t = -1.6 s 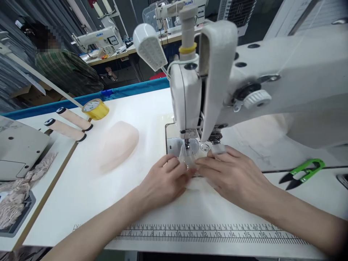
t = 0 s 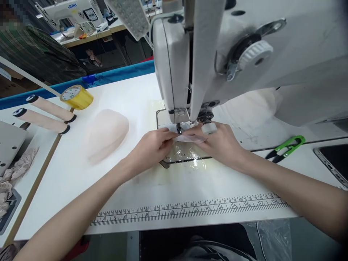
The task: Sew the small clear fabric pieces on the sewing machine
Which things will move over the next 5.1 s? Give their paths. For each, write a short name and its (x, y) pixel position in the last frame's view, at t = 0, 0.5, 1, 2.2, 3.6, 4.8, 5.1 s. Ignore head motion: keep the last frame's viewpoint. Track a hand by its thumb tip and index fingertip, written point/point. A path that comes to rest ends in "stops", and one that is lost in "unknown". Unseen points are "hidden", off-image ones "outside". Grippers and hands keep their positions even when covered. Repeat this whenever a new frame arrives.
sheer pale pink fabric piece: (181, 139) (182, 144) (183, 143) (181, 138) (175, 129) (183, 137) (183, 138)
left hand: (169, 140)/(181, 140) (173, 152)/(185, 145) (182, 163)/(185, 147) (178, 153)/(180, 140) (181, 148)/(175, 128) (183, 155)/(185, 139) (183, 155)/(184, 139)
right hand: (186, 134)/(188, 136) (192, 144)/(187, 149) (195, 145)/(186, 150) (189, 143)/(185, 141) (196, 137)/(179, 135) (199, 139)/(191, 141) (195, 140)/(190, 143)

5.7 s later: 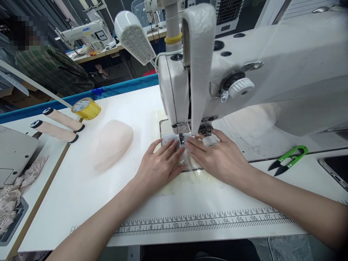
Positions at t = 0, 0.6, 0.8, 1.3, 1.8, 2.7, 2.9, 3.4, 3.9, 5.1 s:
sheer pale pink fabric piece: (184, 148) (186, 156) (184, 157) (185, 155) (184, 153) (183, 150) (183, 148) (182, 148) (181, 143) (182, 160)
left hand: (186, 163)/(185, 148) (181, 169)/(183, 165) (179, 164)/(183, 163) (179, 168)/(185, 157) (178, 164)/(185, 153) (182, 167)/(186, 154) (184, 166)/(185, 152) (186, 169)/(183, 151) (183, 159)/(181, 143) (172, 155)/(172, 157)
right hand: (194, 148)/(192, 149) (192, 166)/(193, 160) (190, 167)/(188, 156) (195, 163)/(188, 164) (196, 158)/(188, 159) (197, 153)/(186, 154) (197, 150)/(186, 152) (197, 151)/(185, 151) (198, 147)/(185, 145) (200, 159)/(192, 165)

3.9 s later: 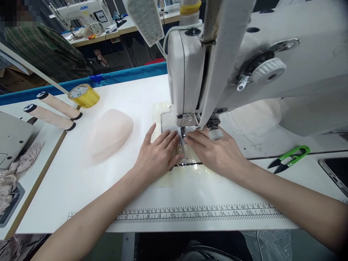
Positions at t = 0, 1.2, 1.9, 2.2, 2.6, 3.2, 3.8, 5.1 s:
sheer pale pink fabric piece: (182, 136) (183, 153) (185, 161) (185, 159) (185, 159) (185, 161) (184, 163) (186, 168)
left hand: (184, 153)/(182, 136) (173, 148)/(172, 150) (181, 158)/(180, 158) (177, 157)/(184, 153) (178, 157)/(183, 156) (177, 158)/(184, 157) (176, 157)/(179, 161) (179, 157)/(184, 158)
right hand: (199, 141)/(186, 139) (202, 153)/(193, 159) (192, 155)/(189, 160) (193, 155)/(191, 161) (194, 156)/(189, 158) (194, 158)/(190, 161) (193, 160)/(188, 163) (199, 165)/(194, 174)

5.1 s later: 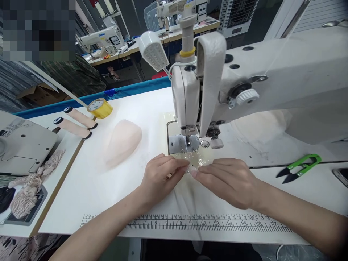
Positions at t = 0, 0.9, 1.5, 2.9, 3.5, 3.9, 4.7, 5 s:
sheer pale pink fabric piece: (190, 174) (194, 162) (192, 155) (191, 151) (192, 155) (193, 159) (192, 153) (190, 151)
left hand: (184, 164)/(189, 164) (191, 169)/(197, 166) (194, 169)/(194, 155) (195, 166)/(193, 149) (188, 153)/(193, 154) (186, 157)/(192, 159) (192, 168)/(193, 153) (190, 164)/(193, 151)
right hand: (203, 172)/(198, 180) (196, 152)/(196, 155) (197, 151)/(195, 141) (199, 146)/(200, 144) (198, 154)/(199, 152) (203, 152)/(201, 158) (202, 151)/(198, 159) (199, 153)/(193, 155)

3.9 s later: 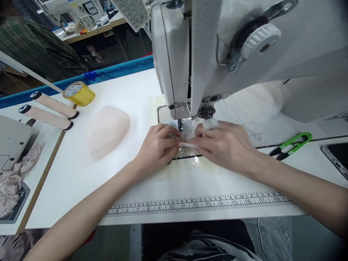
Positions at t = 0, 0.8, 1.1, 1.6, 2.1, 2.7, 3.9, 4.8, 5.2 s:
sheer pale pink fabric piece: (185, 144) (184, 139) (183, 136) (183, 135) (181, 134) (182, 133) (181, 138) (184, 137) (183, 136)
left hand: (178, 143)/(184, 145) (184, 153)/(186, 138) (182, 150)/(185, 137) (182, 150)/(183, 138) (182, 148)/(183, 135) (183, 148)/(182, 132) (176, 142)/(180, 132) (187, 151)/(183, 133) (185, 150)/(183, 133)
right hand: (195, 137)/(194, 143) (195, 136)/(190, 144) (191, 138)/(186, 140) (189, 142)/(183, 140) (189, 139)/(185, 136) (187, 138)/(187, 136) (196, 149)/(180, 146) (202, 136)/(193, 136) (202, 134)/(185, 130)

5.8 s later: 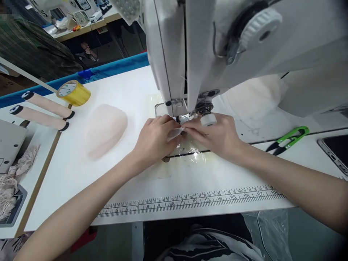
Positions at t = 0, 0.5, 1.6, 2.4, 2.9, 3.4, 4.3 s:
sheer pale pink fabric piece: (178, 133) (183, 133) (180, 130) (178, 130) (179, 127) (160, 138) (112, 128)
left hand: (180, 136)/(180, 128) (177, 143)/(185, 138) (177, 142)/(183, 133) (180, 150)/(179, 136) (177, 141)/(177, 127) (155, 143)/(159, 149) (94, 113)/(98, 111)
right hand: (187, 124)/(188, 128) (190, 135)/(186, 139) (187, 139)/(182, 133) (196, 134)/(183, 132) (196, 130)/(185, 130) (178, 155)/(165, 136) (121, 111)/(116, 109)

